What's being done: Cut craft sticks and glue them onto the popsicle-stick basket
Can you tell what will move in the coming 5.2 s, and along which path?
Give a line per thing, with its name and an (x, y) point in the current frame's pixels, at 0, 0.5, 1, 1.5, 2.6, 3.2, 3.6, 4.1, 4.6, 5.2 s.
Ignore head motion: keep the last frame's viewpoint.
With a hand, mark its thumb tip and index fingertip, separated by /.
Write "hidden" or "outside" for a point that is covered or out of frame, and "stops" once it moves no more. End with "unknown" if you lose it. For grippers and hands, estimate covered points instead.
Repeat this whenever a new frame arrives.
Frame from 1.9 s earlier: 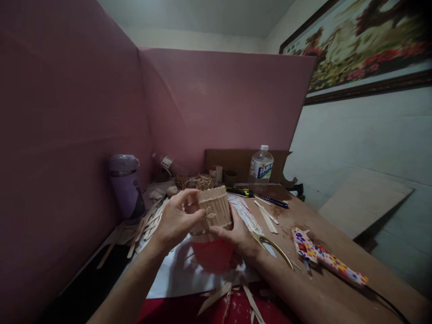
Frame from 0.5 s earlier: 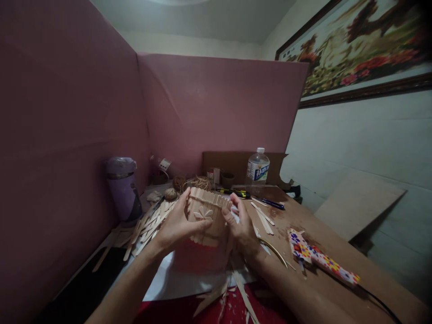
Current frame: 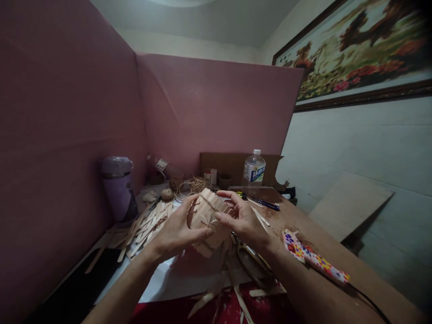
right hand: (216, 213)/(216, 194) (219, 219)/(210, 195) (218, 219)/(207, 193) (218, 221)/(207, 191) (222, 220)/(207, 198) (222, 218)/(205, 195) (223, 220)/(207, 195) (221, 215)/(207, 190) (225, 209)/(218, 199) (226, 206)/(222, 194)

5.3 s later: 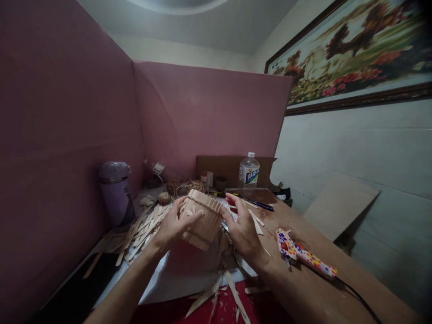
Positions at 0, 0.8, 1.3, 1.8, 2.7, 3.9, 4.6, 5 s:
left hand: (200, 212)/(191, 197) (189, 206)/(184, 196) (194, 217)/(189, 198) (191, 221)/(186, 206) (185, 219)/(184, 205) (182, 217)/(180, 204) (178, 206)/(182, 208) (180, 206)/(184, 207)
right hand: (222, 207)/(224, 196) (216, 214)/(217, 199) (222, 220)/(218, 198) (230, 221)/(222, 201) (228, 222)/(222, 204) (229, 224)/(223, 203) (226, 226)/(220, 200) (223, 225)/(220, 200)

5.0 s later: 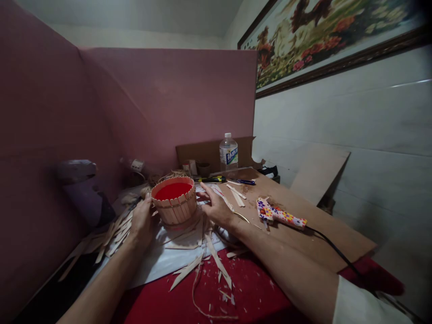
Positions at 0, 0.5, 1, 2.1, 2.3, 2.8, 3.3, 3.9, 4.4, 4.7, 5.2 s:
pointed cut craft stick: (223, 271) (223, 271) (223, 271) (223, 271) (223, 271) (223, 271) (214, 247) (208, 227) (202, 234) (203, 228) (199, 223)
left hand: (155, 195)/(161, 196) (161, 197)/(166, 198) (161, 197)/(166, 199) (159, 194)/(161, 200) (155, 193)/(160, 200) (145, 197)/(149, 196) (148, 195)/(157, 202) (204, 222)/(203, 235) (198, 217)/(196, 231) (196, 216)/(200, 226) (198, 218)/(205, 224)
right hand: (202, 206)/(197, 183) (196, 203)/(199, 188) (199, 202)/(199, 191) (198, 198)/(191, 191) (196, 201)/(189, 190) (205, 209)/(210, 217) (220, 253)/(217, 258) (211, 238)/(214, 244) (201, 231)/(204, 242) (202, 225)/(207, 236) (202, 228)/(206, 234)

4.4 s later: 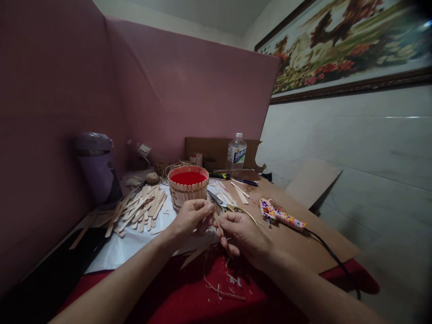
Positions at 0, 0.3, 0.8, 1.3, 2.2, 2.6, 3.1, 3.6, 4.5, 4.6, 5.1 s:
pointed cut craft stick: (217, 221) (218, 215) (214, 210) (214, 210) (212, 207) (214, 207) (214, 209) (215, 206) (218, 207) stops
left hand: (215, 204)/(211, 217) (215, 203)/(216, 213) (215, 205)/(219, 212) (214, 202)/(215, 211) (217, 217)/(217, 213) (223, 211)/(218, 221) (215, 216)/(213, 223) (215, 216)/(213, 224) (218, 205)/(216, 216) (218, 206)/(214, 217) (218, 211)/(215, 220)
right hand: (218, 217)/(219, 228) (219, 212)/(221, 224) (219, 215)/(220, 221) (217, 212)/(220, 220) (220, 219)/(218, 227) (224, 219)/(221, 226) (222, 221)/(217, 227) (223, 212)/(225, 219) (225, 212)/(225, 219) (225, 214)/(224, 221) (224, 216)/(223, 223)

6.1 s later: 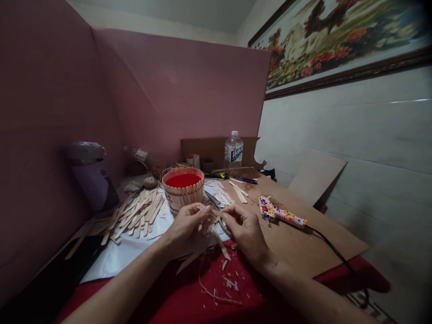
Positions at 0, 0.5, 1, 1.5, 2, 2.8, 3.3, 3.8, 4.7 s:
pointed cut craft stick: (215, 212) (212, 208) (215, 209) (214, 209) (217, 211) (222, 212) (224, 210) (222, 215) (226, 212)
left hand: (213, 207)/(209, 220) (203, 202)/(207, 213) (208, 205)/(208, 207) (207, 208)/(205, 214) (204, 199)/(205, 217) (215, 215)/(213, 222) (215, 213)/(216, 228) (215, 220)/(218, 224) (211, 218)/(210, 217)
right hand: (222, 213)/(220, 218) (223, 209)/(225, 214) (225, 209)/(224, 213) (225, 207)/(227, 209) (229, 203)/(231, 207) (227, 204)/(228, 213) (226, 205)/(228, 209) (229, 202)/(224, 208) (235, 198)/(233, 208)

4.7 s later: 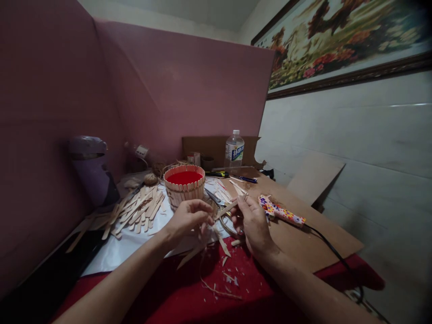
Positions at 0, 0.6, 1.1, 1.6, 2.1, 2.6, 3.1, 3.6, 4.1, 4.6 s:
popsicle-stick basket with red liner: (184, 186) (184, 186) (184, 186) (190, 186) (195, 187) (196, 186) stops
pointed cut craft stick: (227, 209) (218, 212) (212, 225) (212, 225) (212, 225) hidden hidden hidden hidden hidden
left hand: (212, 214)/(211, 214) (175, 185)/(177, 189) (168, 196)/(163, 180) (166, 178)/(168, 173) (181, 185)/(179, 181) (189, 190)/(180, 177) (192, 188)/(183, 176) (183, 184)/(180, 177) (186, 187)/(175, 179) (187, 187)/(176, 178)
right hand: (236, 196)/(234, 205) (212, 199)/(215, 206) (207, 193)/(204, 183) (206, 180)/(202, 177) (211, 178)/(204, 177) (216, 176)/(206, 175) (210, 182)/(206, 172) stops

